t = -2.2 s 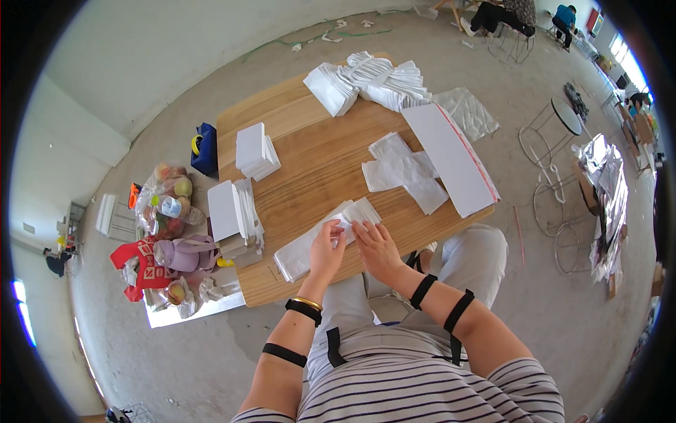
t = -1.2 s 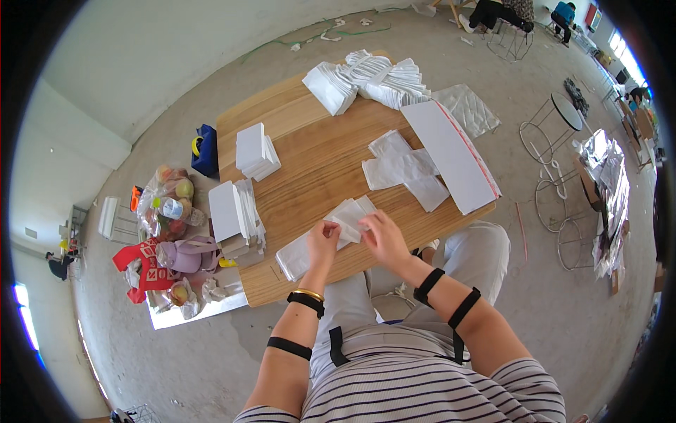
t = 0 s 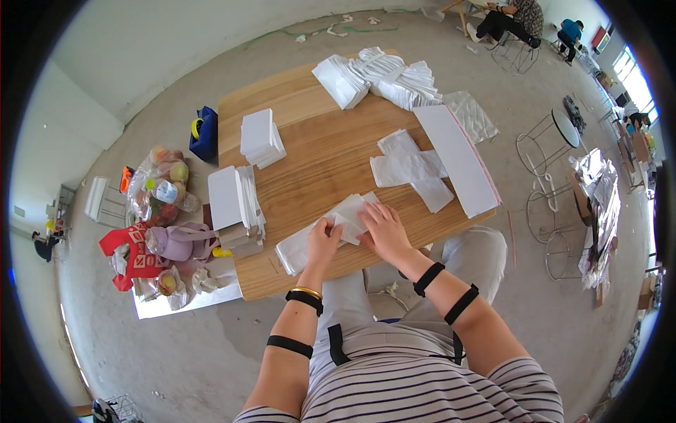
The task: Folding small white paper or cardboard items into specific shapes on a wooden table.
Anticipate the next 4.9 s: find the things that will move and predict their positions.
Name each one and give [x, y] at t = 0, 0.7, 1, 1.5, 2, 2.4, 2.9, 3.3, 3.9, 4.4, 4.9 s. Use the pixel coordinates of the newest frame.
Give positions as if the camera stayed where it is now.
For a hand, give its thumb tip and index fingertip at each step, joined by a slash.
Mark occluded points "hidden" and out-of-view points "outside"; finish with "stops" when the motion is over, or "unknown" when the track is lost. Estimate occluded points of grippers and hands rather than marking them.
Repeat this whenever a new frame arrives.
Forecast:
left hand: [340, 226]/[335, 229] [336, 224]/[339, 223] [334, 224]/[328, 223] [333, 224]/[333, 224] [336, 227]/[341, 225] [322, 212]/[332, 216] [325, 212]/[339, 226] [317, 210]/[336, 220] [317, 211]/[334, 214] [321, 212]/[342, 228] [318, 211]/[335, 218]
right hand: [361, 233]/[361, 216] [364, 243]/[358, 217] [358, 264]/[345, 240] [359, 247]/[358, 221] [362, 241]/[361, 217] [359, 253]/[353, 232] [360, 243]/[359, 217] [362, 266]/[346, 245] [360, 243]/[359, 218] [359, 244]/[361, 216] [358, 266]/[346, 247]

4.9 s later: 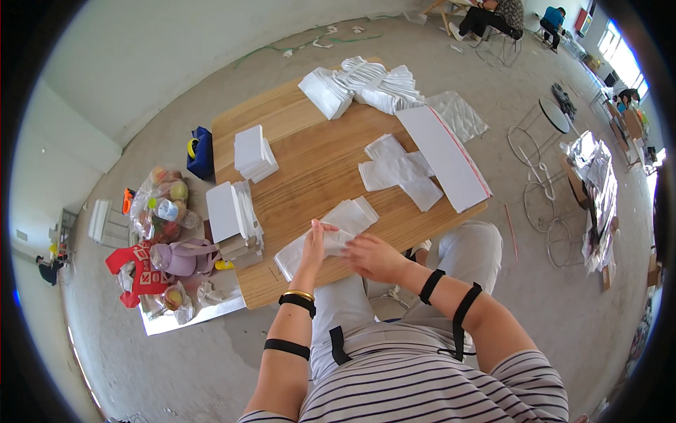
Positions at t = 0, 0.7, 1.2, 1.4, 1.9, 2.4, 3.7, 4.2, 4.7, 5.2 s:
right hand: [356, 269]/[343, 250] [359, 254]/[351, 233] [357, 247]/[355, 223] [357, 247]/[355, 222] [356, 258]/[349, 233] [359, 249]/[353, 226] [356, 242]/[353, 220] [358, 251]/[348, 230] [356, 245]/[356, 219] [356, 265]/[343, 247]

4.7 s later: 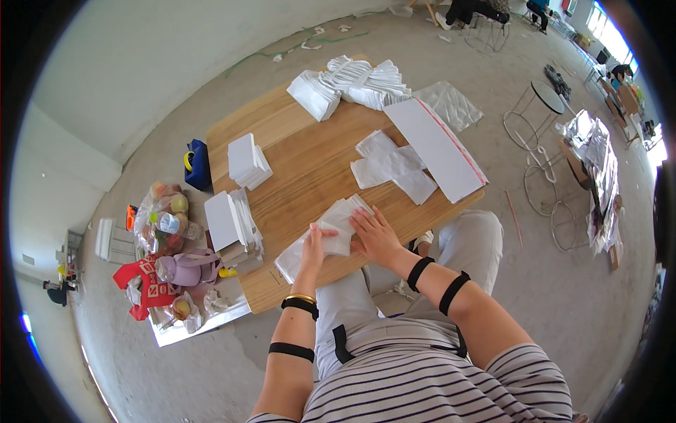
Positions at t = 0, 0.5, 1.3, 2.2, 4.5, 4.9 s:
bunch of white plastic sleeves: [327, 240] [327, 241] [328, 240] [312, 246] [401, 163] [401, 163]
left hand: [310, 223]/[334, 234] [309, 222]/[329, 226] [311, 223]/[331, 236] [311, 214]/[324, 220] [329, 261]/[316, 242] [332, 272]/[312, 247]
right hand: [354, 243]/[352, 218] [355, 264]/[341, 247] [360, 248]/[350, 223] [338, 242]/[334, 219] [371, 224]/[378, 240] [376, 227]/[379, 228]

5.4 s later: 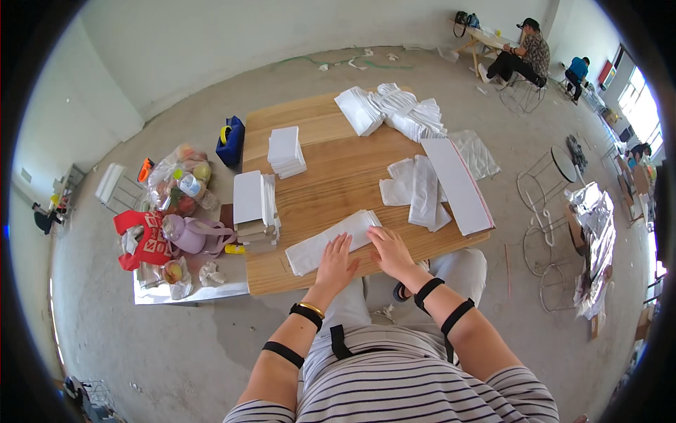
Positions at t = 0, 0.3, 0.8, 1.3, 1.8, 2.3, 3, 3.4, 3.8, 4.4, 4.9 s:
left hand: [358, 260]/[348, 236] [351, 258]/[346, 238] [345, 242]/[344, 236] [338, 245]/[337, 233] [336, 242]/[333, 235] [334, 241]/[326, 237] [331, 232]/[334, 239] [332, 234]/[339, 241] [331, 233]/[337, 239] stops
right hand: [371, 253]/[369, 233] [361, 257]/[360, 234] [364, 269]/[355, 249] [364, 253]/[362, 232] [364, 256]/[361, 234] [363, 266]/[355, 243] [362, 268]/[354, 248] [362, 257]/[366, 234] [362, 258]/[363, 236] [367, 258]/[366, 232] [368, 256]/[367, 234]

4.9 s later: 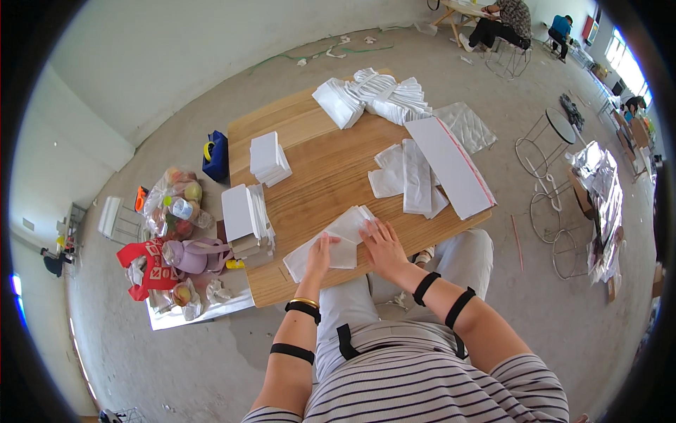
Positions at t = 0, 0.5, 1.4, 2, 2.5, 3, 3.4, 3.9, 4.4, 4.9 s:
left hand: [324, 231]/[338, 241] [322, 231]/[339, 242] [333, 233]/[339, 244] [341, 243]/[336, 249] stops
right hand: [369, 252]/[364, 229] [367, 254]/[362, 230] [354, 257]/[353, 253] [345, 246]/[348, 237] [355, 246]/[359, 243] [364, 250]/[363, 227] [369, 248]/[366, 228] [367, 238]/[370, 244] outside [369, 197]/[371, 200]

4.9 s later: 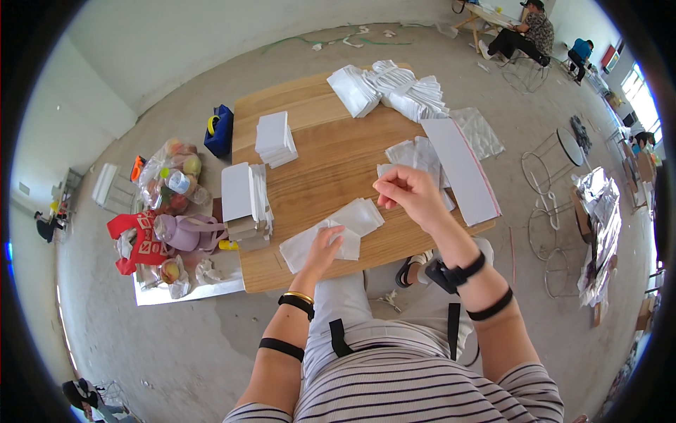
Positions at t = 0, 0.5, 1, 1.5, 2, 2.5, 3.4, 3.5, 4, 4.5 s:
left hand: [341, 238]/[342, 229] [340, 240]/[341, 230] [339, 240]/[341, 230] [339, 238]/[339, 230] [341, 238]/[342, 230] [332, 228]/[342, 233] stops
right hand: [380, 191]/[382, 195] [373, 224]/[370, 217] [367, 225]/[365, 218] [365, 215]/[375, 203] [366, 206]/[372, 207] [368, 222]/[370, 212] [365, 223]/[368, 214] [362, 221]/[369, 208] [367, 215]/[371, 215] [349, 242]/[350, 237]

